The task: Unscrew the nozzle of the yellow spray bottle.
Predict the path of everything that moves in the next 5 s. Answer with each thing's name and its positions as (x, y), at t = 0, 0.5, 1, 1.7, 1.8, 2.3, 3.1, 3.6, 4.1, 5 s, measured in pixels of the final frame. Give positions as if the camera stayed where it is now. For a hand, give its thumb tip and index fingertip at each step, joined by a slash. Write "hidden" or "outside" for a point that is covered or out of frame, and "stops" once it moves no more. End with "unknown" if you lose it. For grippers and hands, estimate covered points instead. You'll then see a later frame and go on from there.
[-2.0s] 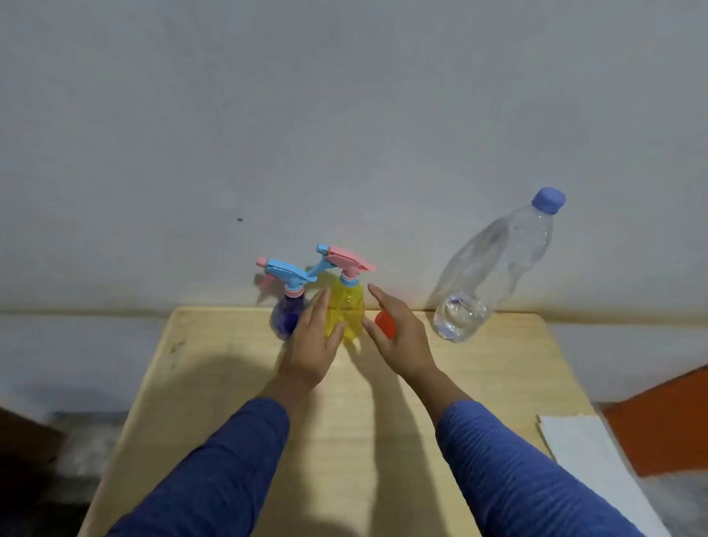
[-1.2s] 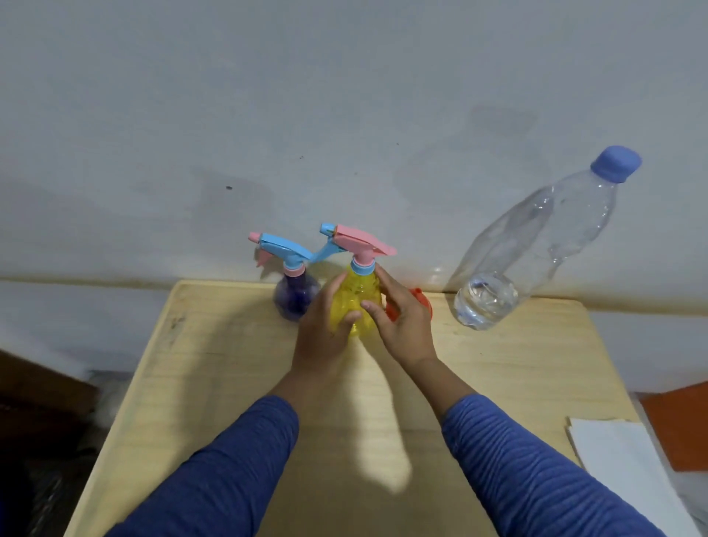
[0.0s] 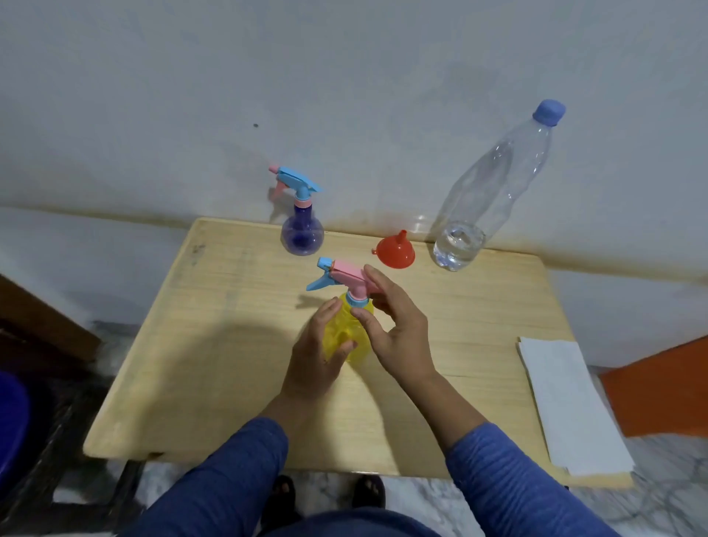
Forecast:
pink spray nozzle with blue trigger: (348, 276) (348, 276) (347, 286) (365, 289) (365, 290) (365, 285) (367, 285) (362, 289) (350, 250) (396, 252)
right hand: (357, 308)/(369, 265) (348, 302)/(363, 263) (350, 307)/(358, 264) (364, 309)/(362, 261) (361, 311)/(361, 260) (363, 304)/(365, 251) (363, 307)/(364, 254) (361, 307)/(359, 254) (351, 271)/(364, 217) (395, 271)/(408, 235)

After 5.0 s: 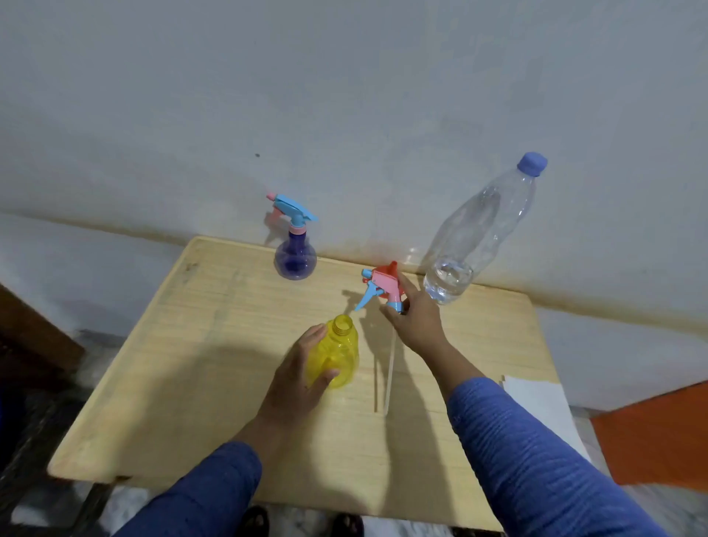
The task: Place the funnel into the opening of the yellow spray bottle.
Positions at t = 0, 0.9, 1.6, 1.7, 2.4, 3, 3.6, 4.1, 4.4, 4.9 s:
pink spray nozzle with blue trigger: (384, 285) (380, 338) stops
red funnel: (387, 270) (387, 270) (390, 275) (389, 275) (407, 278) (370, 288) (350, 301) (343, 306) stops
left hand: (338, 364)/(323, 324) (340, 366)/(324, 322) (339, 366)/(321, 324) (339, 364)/(320, 322) (342, 368)/(325, 323) (336, 367)/(325, 322) (336, 370)/(325, 324) (336, 371)/(322, 327) (337, 370)/(322, 326) (325, 355)/(313, 316)
right hand: (382, 304)/(397, 269) (376, 346)/(396, 318) (377, 286)/(397, 263) (375, 286)/(394, 263) (404, 281)/(410, 254) (380, 299)/(381, 262) (361, 318)/(352, 291) (354, 335)/(343, 315) (356, 341)/(344, 320) (393, 280)/(386, 265)

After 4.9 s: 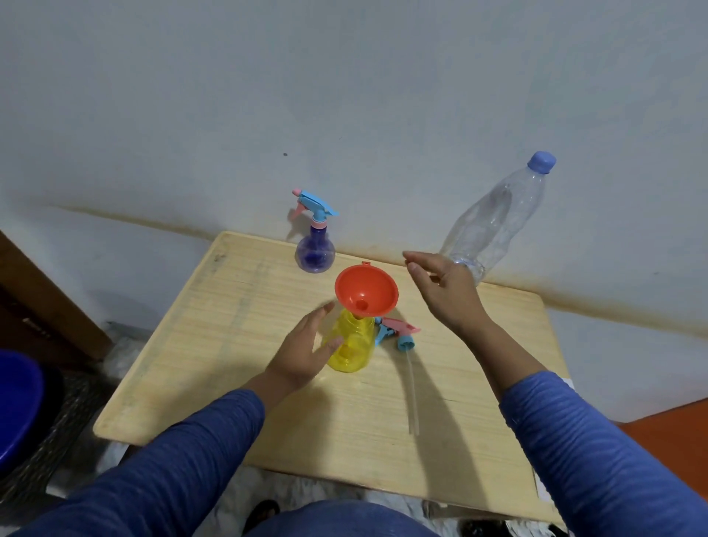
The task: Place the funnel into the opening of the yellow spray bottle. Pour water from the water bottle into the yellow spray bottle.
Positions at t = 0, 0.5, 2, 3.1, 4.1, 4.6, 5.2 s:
clear plastic water bottle: (496, 225) (496, 225) (503, 242) (509, 322) (513, 320) (506, 316) (500, 314)
blue bottle cap: (541, 163) (541, 163) (558, 179) (582, 253) (587, 249) (615, 293) (492, 403)
left hand: (343, 335)/(333, 301) (327, 250)/(317, 251) (551, 228)/(519, 192) (556, 317)/(522, 263) (571, 320)/(531, 257) (560, 320)/(530, 257) (553, 317)/(524, 260)
right hand: (409, 265)/(402, 252) (427, 259)/(439, 254) (543, 184)/(559, 170) (555, 255)/(561, 235) (575, 261)/(576, 215) (590, 302)/(617, 278) (482, 407)/(490, 391)

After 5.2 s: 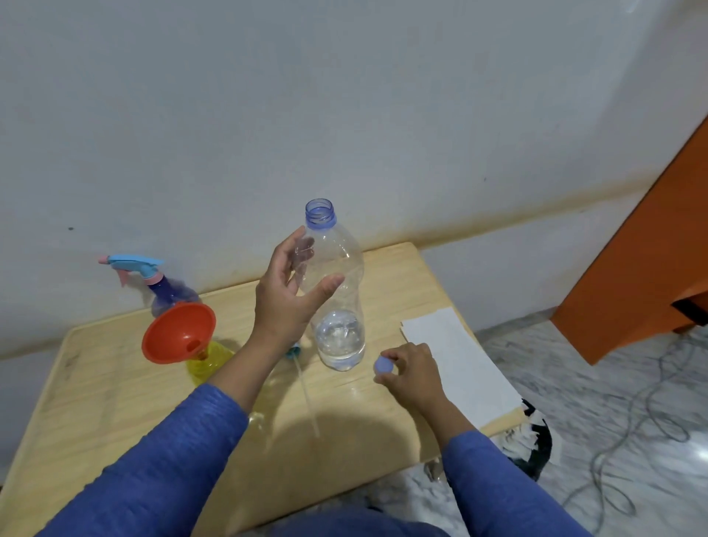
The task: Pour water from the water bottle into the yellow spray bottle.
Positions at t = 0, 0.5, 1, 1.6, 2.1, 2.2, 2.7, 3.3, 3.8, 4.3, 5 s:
yellow spray bottle body: (210, 364) (210, 364) (210, 364) (207, 383) (213, 381) stops
clear plastic water bottle: (332, 288) (332, 287) (316, 289) (287, 325) (294, 303) (296, 301) (294, 287) (290, 283) (289, 279) (293, 277) (313, 258)
left hand: (343, 276)/(308, 233) (339, 277)/(303, 228) (319, 274)/(272, 234) (230, 376)/(167, 377) (225, 375)/(185, 361) stops
right hand: (375, 375)/(381, 355) (343, 311)/(383, 249) (296, 302)/(334, 225) (279, 341)/(229, 265) (296, 323)/(211, 278) (298, 319)/(211, 278) (305, 307)/(213, 276) (305, 301)/(208, 281) (303, 297)/(207, 278) (306, 293)/(211, 275) (298, 271)/(302, 180)

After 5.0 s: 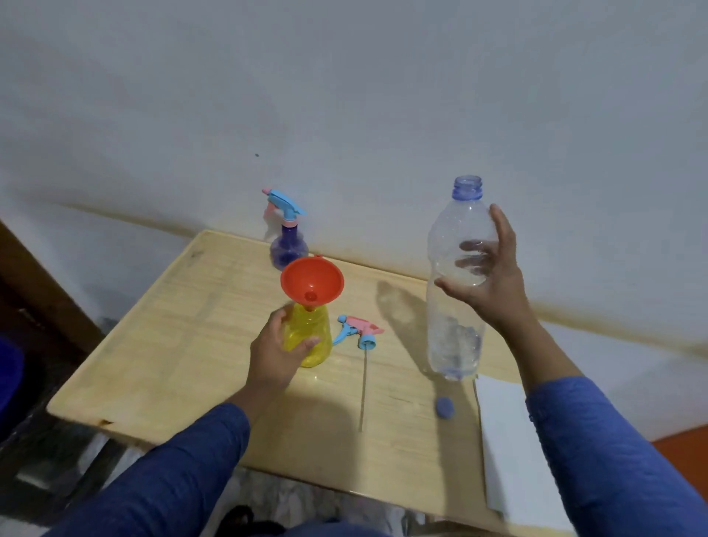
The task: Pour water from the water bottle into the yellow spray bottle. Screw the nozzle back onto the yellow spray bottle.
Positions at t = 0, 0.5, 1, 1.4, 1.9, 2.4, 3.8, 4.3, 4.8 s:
yellow spray bottle body: (308, 334) (310, 333) (300, 329) (289, 328) (286, 322) (290, 319) (301, 319) (295, 319) (291, 320)
pink spray nozzle with blue trigger: (360, 328) (360, 328) (360, 328) (360, 328) (360, 328) (360, 328) (356, 320) (370, 218) (352, 168)
red funnel: (312, 281) (312, 281) (312, 281) (311, 280) (308, 263) (326, 244) (335, 273) stops
clear plastic water bottle: (460, 279) (472, 299) (463, 292) stops
left hand: (319, 337)/(293, 306) (318, 338)/(295, 304) (316, 338)/(296, 303) (309, 327)/(303, 296) (309, 326)/(302, 297) (311, 332)/(303, 298) (314, 330)/(303, 298) (308, 330)/(304, 296) (308, 330)/(304, 297)
right hand: (434, 283)/(489, 207) (437, 298)/(534, 254) (438, 295)/(496, 275) (312, 308)/(318, 292) (326, 282)/(327, 268) (352, 252)/(349, 244) (362, 335)/(393, 309) (373, 243)/(402, 215) (354, 200)/(393, 171)

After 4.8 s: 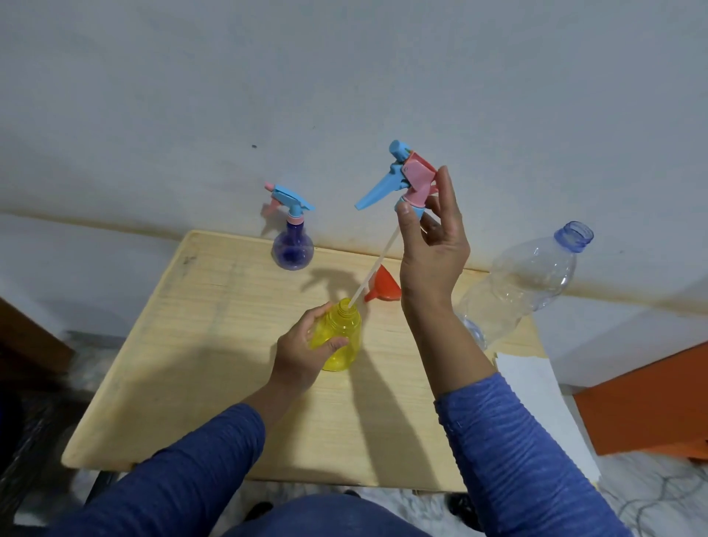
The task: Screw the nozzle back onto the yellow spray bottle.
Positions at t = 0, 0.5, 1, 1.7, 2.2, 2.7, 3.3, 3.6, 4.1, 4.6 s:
pink spray nozzle with blue trigger: (414, 176) (353, 272) (343, 283) (340, 285) (354, 280) (361, 278) (362, 279) (361, 283) (360, 282) (355, 287)
right hand: (405, 206)/(447, 172) (350, 289)/(386, 246) (334, 310)/(353, 265) (343, 311)/(354, 269) (347, 311)/(347, 267) (345, 311)/(338, 275) (344, 312)/(342, 275) (337, 308)/(347, 263) (343, 314)/(348, 271) (343, 309)/(357, 264)

